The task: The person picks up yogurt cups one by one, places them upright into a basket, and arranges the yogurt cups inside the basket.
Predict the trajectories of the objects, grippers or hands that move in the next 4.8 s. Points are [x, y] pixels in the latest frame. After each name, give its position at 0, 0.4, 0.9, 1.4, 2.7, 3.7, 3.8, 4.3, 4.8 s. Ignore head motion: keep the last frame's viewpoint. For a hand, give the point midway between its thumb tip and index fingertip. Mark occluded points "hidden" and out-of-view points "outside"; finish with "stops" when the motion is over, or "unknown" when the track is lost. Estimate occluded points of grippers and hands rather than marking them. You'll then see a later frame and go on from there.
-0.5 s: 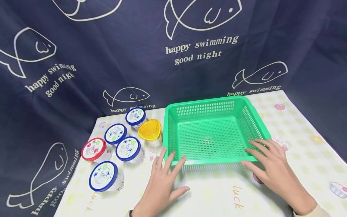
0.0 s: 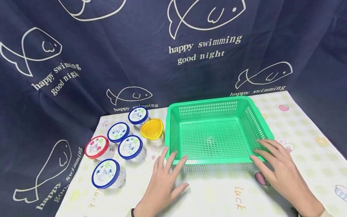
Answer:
yogurt cup with yellow triangular lid: [153, 131] [153, 131] [153, 131] [155, 130] [150, 120] [161, 101] [164, 101] [180, 105] [187, 109]
left hand: [191, 172] [181, 162] [163, 129] [164, 127] [158, 117] [170, 97] [173, 97] [189, 101] [196, 106]
right hand: [256, 157] [259, 155] [260, 158] [261, 159] [263, 157] [267, 153] stops

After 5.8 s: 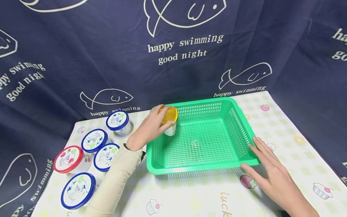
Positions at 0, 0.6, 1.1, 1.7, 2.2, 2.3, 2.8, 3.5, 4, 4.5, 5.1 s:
left hand: [177, 115] [177, 117] [171, 118] [162, 125] [156, 138] [154, 141] [141, 153] [121, 164] [111, 168] [101, 173] [96, 176]

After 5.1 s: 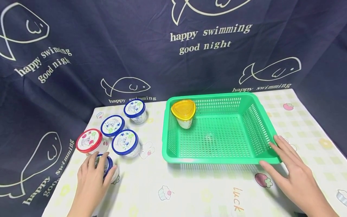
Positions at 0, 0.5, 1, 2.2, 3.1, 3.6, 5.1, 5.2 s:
yogurt cup with blue-rimmed lid: [101, 169] [101, 169] [102, 169] [115, 161] [127, 147] [138, 139] [176, 127] [177, 127]
left hand: [114, 160] [114, 161] [115, 161] [129, 156] [142, 144] [152, 138] [191, 130] [192, 131]

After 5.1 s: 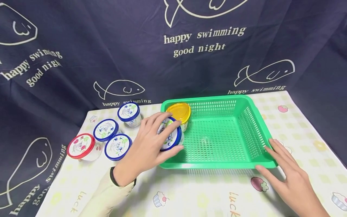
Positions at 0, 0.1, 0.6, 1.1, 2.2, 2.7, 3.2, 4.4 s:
yogurt cup with blue-rimmed lid: [168, 134] [169, 134] [174, 136] [177, 138] [179, 143] [180, 143] stops
left hand: [185, 135] [187, 136] [193, 138] [194, 141] [197, 147] [197, 148] [196, 148] [183, 142]

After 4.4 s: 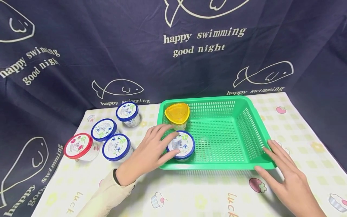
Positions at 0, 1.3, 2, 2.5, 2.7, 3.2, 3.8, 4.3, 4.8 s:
left hand: [182, 143] [157, 144] [150, 142] [141, 141] [138, 141] [134, 140] stops

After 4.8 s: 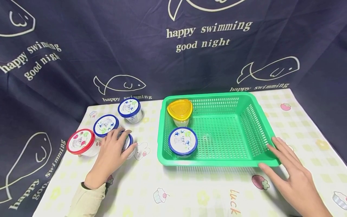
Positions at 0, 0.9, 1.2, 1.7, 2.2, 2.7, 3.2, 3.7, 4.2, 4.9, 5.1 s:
yogurt cup with blue-rimmed lid: [120, 143] [123, 139] [125, 137] [126, 133] [131, 128] [138, 124] [146, 121] [152, 118] [164, 113] [184, 108] [191, 109]
left hand: [136, 139] [137, 135] [139, 133] [141, 128] [145, 124] [152, 121] [162, 120] [168, 117] [181, 114] [202, 112] [208, 113]

